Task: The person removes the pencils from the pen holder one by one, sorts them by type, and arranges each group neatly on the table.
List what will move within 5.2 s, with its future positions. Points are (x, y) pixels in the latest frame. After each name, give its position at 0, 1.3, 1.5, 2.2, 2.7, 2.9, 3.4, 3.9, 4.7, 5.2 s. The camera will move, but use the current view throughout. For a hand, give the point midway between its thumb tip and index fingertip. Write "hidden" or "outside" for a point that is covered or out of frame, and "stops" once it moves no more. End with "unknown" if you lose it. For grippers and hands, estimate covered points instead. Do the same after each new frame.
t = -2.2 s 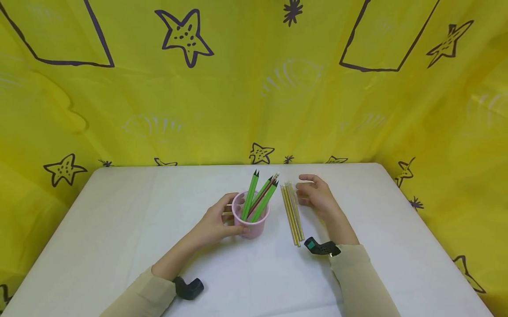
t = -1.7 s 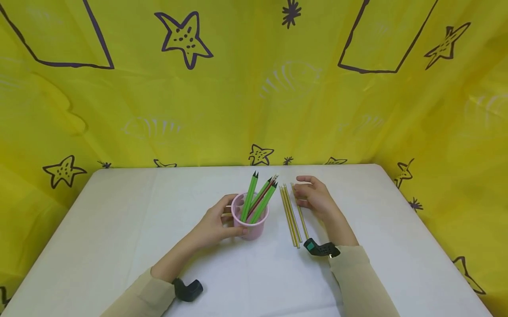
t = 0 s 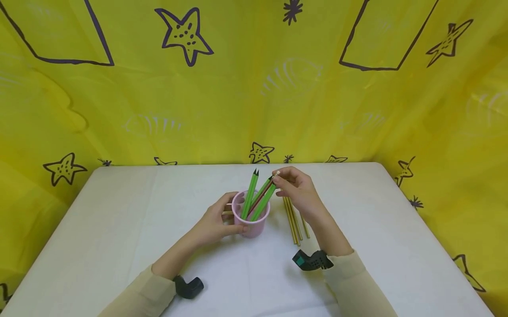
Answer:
red striped pencil: (261, 197) (280, 182) (283, 179) (297, 177) (307, 186) (305, 190) (314, 196) (316, 202) (296, 209) (296, 209)
right hand: (278, 177) (308, 158) (314, 156) (330, 151) (331, 153) (326, 157) (325, 161) (321, 171) (306, 182) (295, 182)

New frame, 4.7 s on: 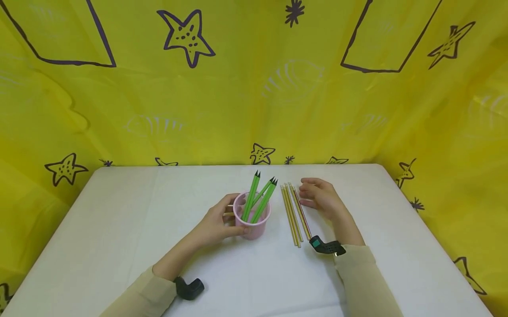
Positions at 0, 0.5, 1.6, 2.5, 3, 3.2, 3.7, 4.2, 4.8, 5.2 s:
pink pen holder: (252, 216) (252, 216) (244, 208) (240, 210) stops
green pencil: (250, 196) (250, 196) (250, 196) (230, 194) (225, 192) (221, 192) (210, 188) (200, 182) (187, 180) (184, 180)
left hand: (250, 214) (250, 214) (242, 204) (238, 184) (231, 183) (228, 183) (219, 180) (205, 173) (194, 167) (190, 166)
right hand: (306, 183) (296, 184) (252, 204) (248, 207) stops

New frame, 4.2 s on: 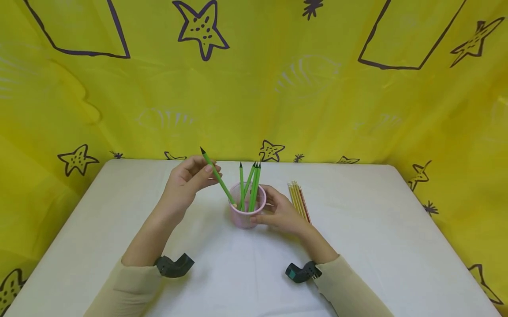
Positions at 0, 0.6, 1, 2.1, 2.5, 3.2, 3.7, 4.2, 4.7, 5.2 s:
green pencil: (218, 178) (206, 175) (201, 175) (186, 194) (186, 198) (184, 201) (183, 204) stops
left hand: (216, 168) (205, 163) (201, 161) (193, 172) (193, 177) (191, 181) (190, 186) (188, 190) (188, 189) (201, 176)

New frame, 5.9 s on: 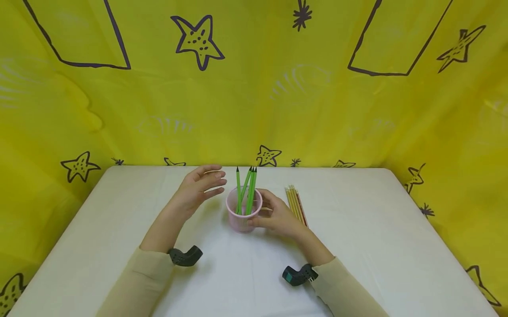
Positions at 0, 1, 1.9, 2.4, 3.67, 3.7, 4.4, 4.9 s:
green pencil: (239, 191) (239, 191) (232, 187) (227, 184) (204, 168) (204, 167) (193, 171) (183, 176)
left hand: (226, 172) (243, 182) (235, 180) (228, 174) (203, 156) (203, 156) (196, 156) (188, 161)

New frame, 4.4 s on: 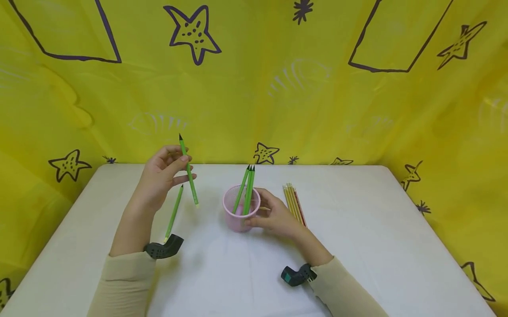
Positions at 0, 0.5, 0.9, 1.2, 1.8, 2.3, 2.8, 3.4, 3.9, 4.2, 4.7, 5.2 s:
green pencil: (189, 171) (179, 176) (177, 183) (182, 192) (186, 198) (186, 203) (185, 207) (187, 210) stops
left hand: (191, 155) (183, 160) (184, 167) (188, 175) (192, 183) (193, 188) (194, 191) (195, 193) (196, 189) (202, 180) (212, 170) (230, 172)

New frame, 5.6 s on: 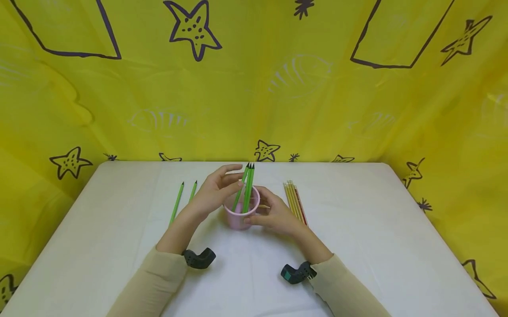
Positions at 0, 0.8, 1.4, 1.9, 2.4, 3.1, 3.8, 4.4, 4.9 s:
green pencil: (240, 187) (234, 187) (231, 186) (223, 181) (218, 178) (219, 178) (212, 174) (199, 167) (196, 170)
left hand: (246, 175) (243, 178) (236, 173) (226, 165) (217, 162) (216, 162) (208, 156) (194, 150) (192, 151)

